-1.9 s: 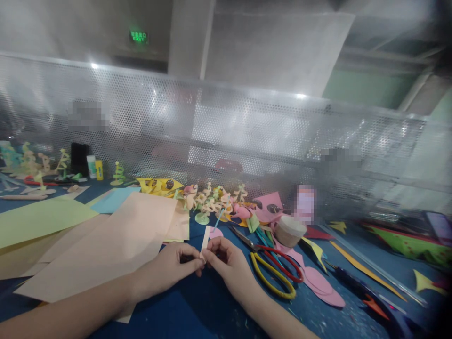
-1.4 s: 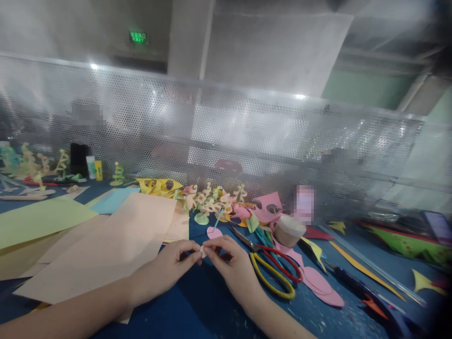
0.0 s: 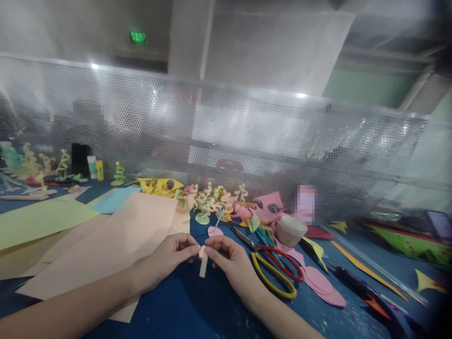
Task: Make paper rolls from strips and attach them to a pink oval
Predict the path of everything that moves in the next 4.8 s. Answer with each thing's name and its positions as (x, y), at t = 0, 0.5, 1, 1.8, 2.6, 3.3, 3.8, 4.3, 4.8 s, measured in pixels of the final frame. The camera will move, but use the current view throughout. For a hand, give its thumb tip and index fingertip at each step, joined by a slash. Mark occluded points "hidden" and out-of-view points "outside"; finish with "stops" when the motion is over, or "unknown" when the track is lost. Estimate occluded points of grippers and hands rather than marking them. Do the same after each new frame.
peach paper strip: (203, 259) (203, 259) (200, 253) (203, 249) stops
left hand: (204, 248)/(201, 256) (204, 249)/(200, 256) (202, 243)/(199, 250) (203, 250)/(199, 254) (202, 250)/(202, 254) (199, 252)/(206, 248) (201, 254)/(205, 248) (201, 258)/(204, 254) (205, 254)/(203, 252)
right hand: (205, 249)/(206, 246) (205, 248)/(205, 247) (208, 257)/(203, 252) (206, 257)/(202, 260) (205, 250)/(204, 248) (206, 251)/(210, 242) (204, 253)/(208, 247) (202, 252)/(206, 249) (202, 253)/(203, 254)

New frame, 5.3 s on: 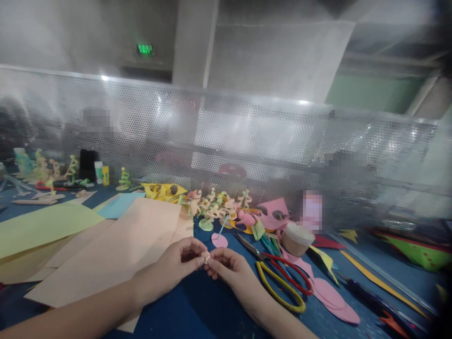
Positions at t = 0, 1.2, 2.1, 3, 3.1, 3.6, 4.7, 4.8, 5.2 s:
left hand: (209, 259)/(208, 256) (212, 267)/(212, 278) (210, 260)/(208, 274) (208, 262)/(211, 271) (208, 262)/(212, 270) (205, 264)/(213, 259) (208, 263)/(213, 257) stops
right hand: (207, 259)/(206, 262) (211, 254)/(214, 259) (210, 254)/(212, 258) (211, 253)/(211, 258) (211, 253)/(211, 258) (211, 259)/(214, 261) (208, 261)/(212, 250) (207, 261)/(211, 250) (210, 257)/(210, 253)

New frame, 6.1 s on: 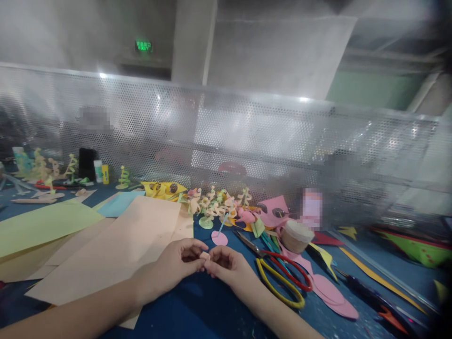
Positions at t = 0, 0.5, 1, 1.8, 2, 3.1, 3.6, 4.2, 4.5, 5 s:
peach paper strip: (204, 257) (205, 255) (205, 252) (210, 266) (215, 262) (213, 271) (212, 274) (211, 277) (214, 269) (214, 270)
left hand: (210, 262)/(210, 254) (208, 258)/(207, 257) (209, 254)/(209, 259) (217, 271)/(212, 269) (214, 260)/(213, 262) (216, 275)/(217, 272) (214, 272)/(212, 257) (215, 272)/(214, 258) (213, 274)/(215, 257) (216, 279)/(220, 268)
right hand: (205, 259)/(207, 263) (226, 251)/(225, 254) (271, 268)/(275, 266) (213, 263)/(215, 273) (219, 263)/(219, 271) (218, 276)/(215, 266) (215, 278)/(210, 273) (215, 276)/(215, 266) (218, 269)/(218, 269) (218, 269)/(221, 264)

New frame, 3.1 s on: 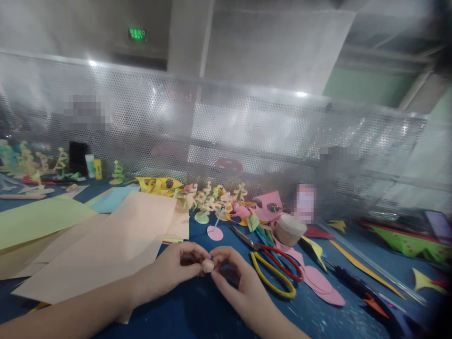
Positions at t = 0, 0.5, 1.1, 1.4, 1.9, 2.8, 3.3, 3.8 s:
left hand: (210, 269)/(212, 266) (209, 266)/(207, 251) (210, 266)/(210, 252) (208, 268)/(210, 252) (211, 273)/(215, 262) (212, 266)/(216, 265) (213, 271)/(216, 265) (211, 265)/(210, 255)
right hand: (213, 270)/(210, 261) (210, 272)/(205, 267) (209, 270)/(210, 261) (213, 263)/(213, 263) (213, 263)/(216, 258) (214, 263)/(213, 268) (211, 268)/(212, 272) (270, 263)/(274, 257)

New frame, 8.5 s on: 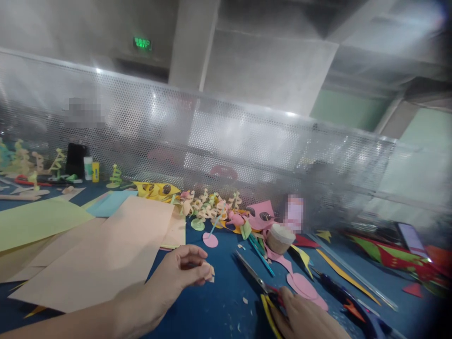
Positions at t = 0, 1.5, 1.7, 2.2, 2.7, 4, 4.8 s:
scissors with red and yellow handles: (272, 298) (269, 286) stops
left hand: (213, 267)/(207, 259) (211, 281)/(216, 274) (212, 282)/(217, 274) (213, 284)/(216, 274) (211, 284)/(217, 274) (212, 276)/(214, 268) (213, 279)/(215, 273)
right hand: (270, 297)/(272, 302) (211, 277)/(211, 278) (211, 277)/(212, 280) (211, 274)/(216, 280) (212, 275)/(216, 274) (211, 272)/(209, 278) (209, 276)/(215, 287)

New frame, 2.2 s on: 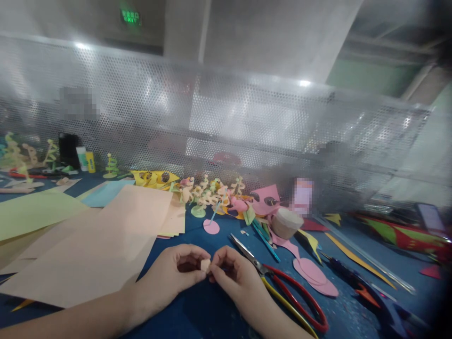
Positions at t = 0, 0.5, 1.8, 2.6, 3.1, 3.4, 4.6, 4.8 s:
peach paper strip: (206, 266) (206, 267) (205, 260) (206, 267) (207, 264) (207, 263) (198, 253) (199, 253)
scissors with red and yellow handles: (273, 281) (273, 281) (273, 281) (273, 281) (273, 281) (269, 282) (256, 258) (262, 256)
left hand: (210, 275)/(213, 264) (208, 274)/(215, 263) (209, 267)/(211, 257) (210, 269)/(212, 263) (207, 262)/(204, 261) (205, 258)/(205, 263) (202, 250)/(202, 252) (203, 252)/(204, 252)
right hand: (208, 264)/(213, 270) (208, 265)/(213, 264) (207, 263)/(206, 268) (206, 267)/(213, 277) (250, 272)/(255, 263) (258, 265)/(260, 265) (244, 241)/(235, 233) (219, 256)/(214, 254)

